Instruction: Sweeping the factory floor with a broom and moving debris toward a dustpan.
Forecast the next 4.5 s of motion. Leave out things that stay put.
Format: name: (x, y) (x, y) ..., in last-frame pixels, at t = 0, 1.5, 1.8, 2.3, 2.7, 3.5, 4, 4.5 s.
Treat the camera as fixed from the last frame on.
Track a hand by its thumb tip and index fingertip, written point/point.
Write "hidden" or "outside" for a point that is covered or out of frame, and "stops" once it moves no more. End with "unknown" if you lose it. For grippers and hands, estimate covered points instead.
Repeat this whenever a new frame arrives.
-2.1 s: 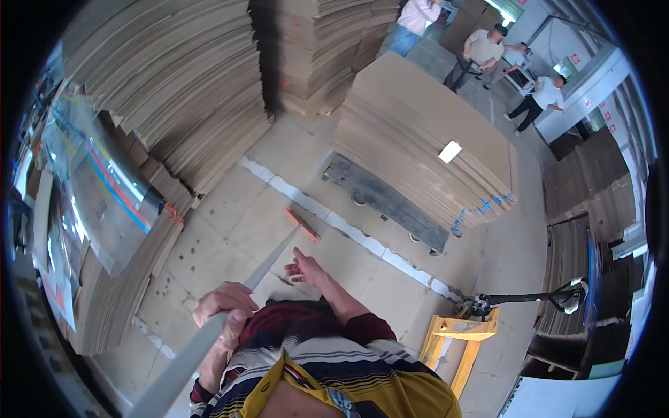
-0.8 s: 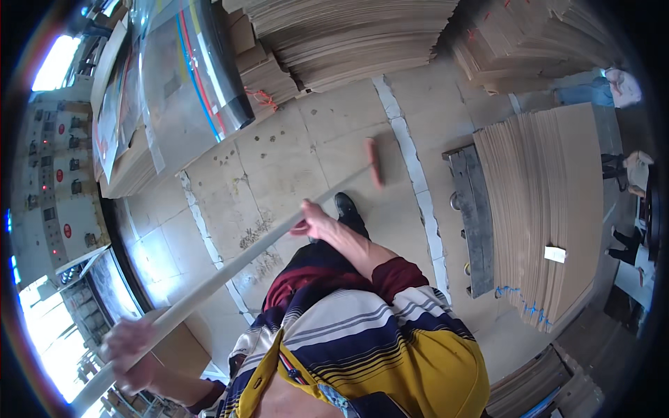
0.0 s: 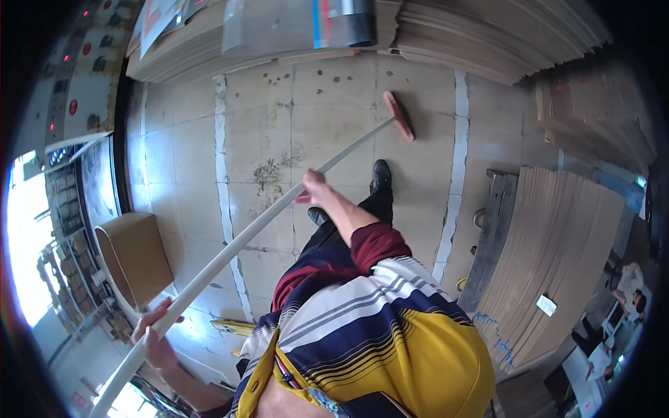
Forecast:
broom with white handle and red head: (280, 205) (315, 155) (276, 190) (272, 224) (232, 258) (204, 236) (173, 234) (187, 259)
left hand: (150, 332)/(163, 309) (139, 290)/(158, 272) (113, 370)/(116, 360) (201, 315)/(209, 300) (179, 359)/(185, 348) (148, 334)/(153, 327) (110, 345)/(113, 336) (136, 328)/(143, 319)
right hand: (305, 168)/(300, 176) (342, 130)/(331, 145) (294, 164)/(288, 182) (312, 161)/(316, 165) (260, 210)/(261, 221) (242, 187)/(245, 200) (190, 212)/(192, 225) (215, 224)/(219, 231)

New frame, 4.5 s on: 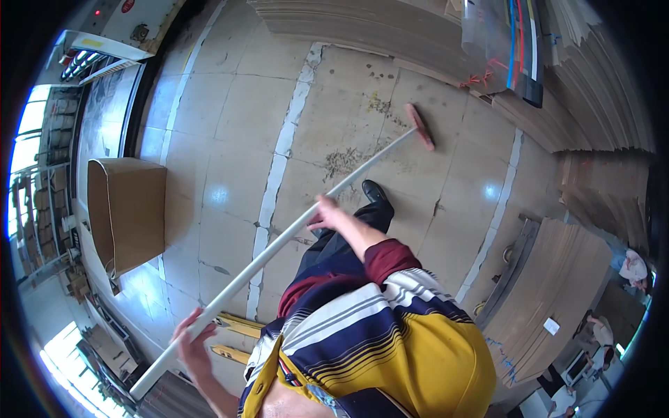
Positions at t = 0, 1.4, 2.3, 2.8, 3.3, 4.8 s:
broom with white handle and red head: (293, 230) (334, 185) (248, 267) (219, 283) (228, 286) (220, 261)
left hand: (185, 331)/(194, 314) (80, 350)/(93, 347) (110, 376)/(112, 369) (131, 394)/(131, 387) (150, 384)/(146, 373) (85, 362)/(89, 366)
right hand: (318, 195)/(314, 205) (339, 167)/(326, 183) (288, 221)/(282, 234) (241, 244)/(240, 255) (256, 250)/(251, 261) (233, 241)/(228, 253)

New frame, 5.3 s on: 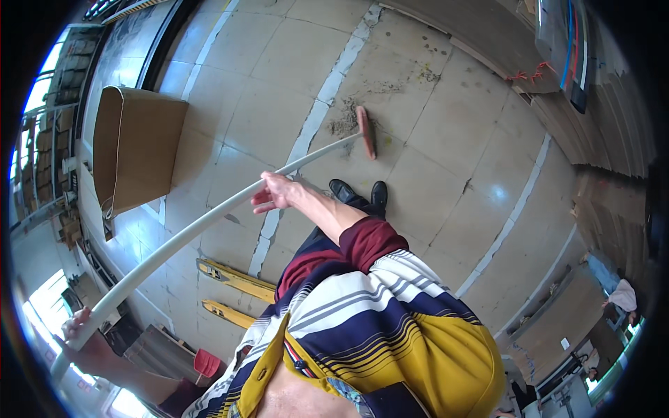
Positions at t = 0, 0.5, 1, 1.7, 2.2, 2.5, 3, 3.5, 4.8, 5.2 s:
broom with white handle and red head: (236, 200) (323, 182) (350, 96) (365, 72) (350, 101) (350, 116) (348, 100) (385, 110) (404, 189) (394, 227)
left hand: (63, 335)/(74, 337) (116, 259)/(137, 254) (75, 190)/(90, 189) (275, 60)/(286, 63) (216, 206)/(232, 195) (196, 269)/(219, 246) (253, 192)/(268, 175) (344, 175)/(346, 167) outside/(429, 412) outside
right hand: (261, 177)/(253, 191) (382, 150)/(372, 158) (360, 96)/(349, 105) (413, 54)/(411, 60) (377, 76)/(374, 85) (381, 77)/(380, 85) (375, 53)/(376, 61) (384, 44)/(382, 57) (386, 136)/(393, 145) (376, 191)/(385, 199)

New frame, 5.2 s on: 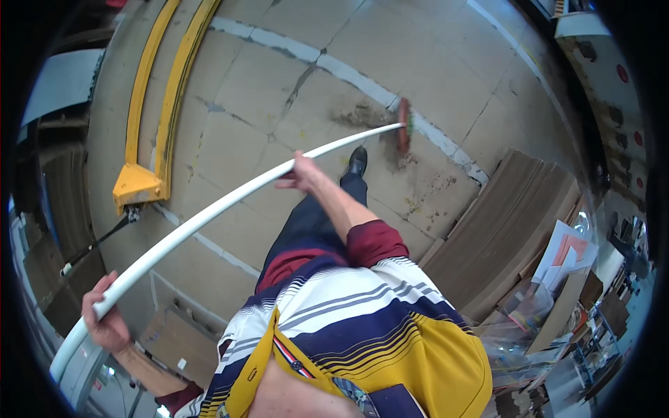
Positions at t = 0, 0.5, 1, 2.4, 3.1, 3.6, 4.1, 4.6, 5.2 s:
broom with white handle and red head: (257, 183) (327, 190) (333, 162) (336, 154) (273, 119) (267, 132) (264, 69) (444, 139) (477, 120)
left hand: (86, 306)/(101, 299) (76, 248)/(104, 241) unknown
right hand: (294, 154)/(286, 163) (369, 168)/(358, 172) (352, 141)/(340, 144) (365, 151)/(351, 150) (315, 116)/(305, 117) (328, 139)/(311, 139) (307, 72)/(282, 76) (465, 160)/(454, 157) (466, 127)/(455, 126)

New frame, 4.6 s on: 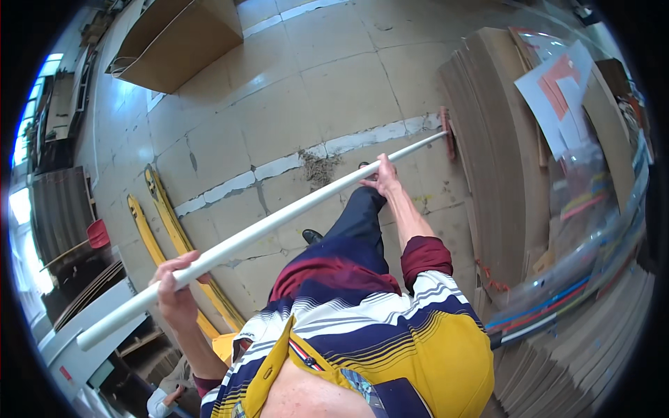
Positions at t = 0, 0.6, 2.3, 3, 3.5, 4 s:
broom with white handle and red head: (303, 204) (294, 175) (290, 229) (261, 287) (250, 300) (240, 268)
left hand: (167, 276)/(185, 264) (113, 318)/(121, 310) (203, 347)/(210, 339) outside outside (172, 408)/(176, 397)
right hand: (380, 155)/(373, 162) (345, 140)/(335, 153) (335, 169)/(335, 181) (271, 252)/(274, 266) (280, 252)/(281, 265) (273, 211)/(277, 229)

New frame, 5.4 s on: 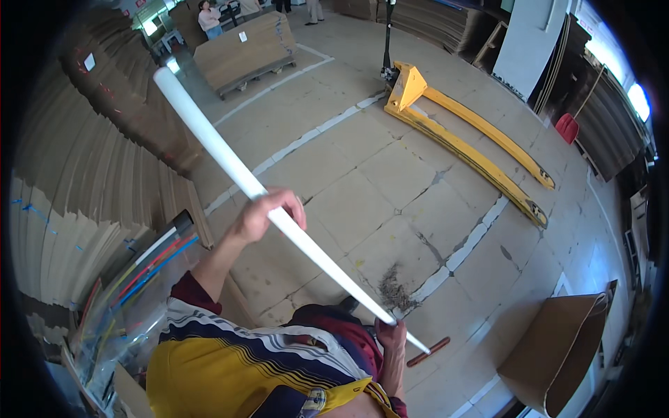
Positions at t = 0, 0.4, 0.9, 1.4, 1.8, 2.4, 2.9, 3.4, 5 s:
broom with white handle and red head: (319, 257) (350, 289) (405, 347) (428, 405) (427, 369) (358, 349) (396, 358) (421, 410) outside
left hand: (279, 194)/(294, 219) (347, 252)/(350, 271) (437, 372)/(428, 377) outside (471, 405)/(460, 412) outside (403, 353)/(400, 364) outside (459, 401)/(449, 403)
right hand: (397, 317)/(390, 312) (405, 368)/(401, 364) (407, 407)/(403, 403) outside (412, 394)/(407, 391) (403, 333)/(389, 336) (425, 387)/(416, 387) outside outside

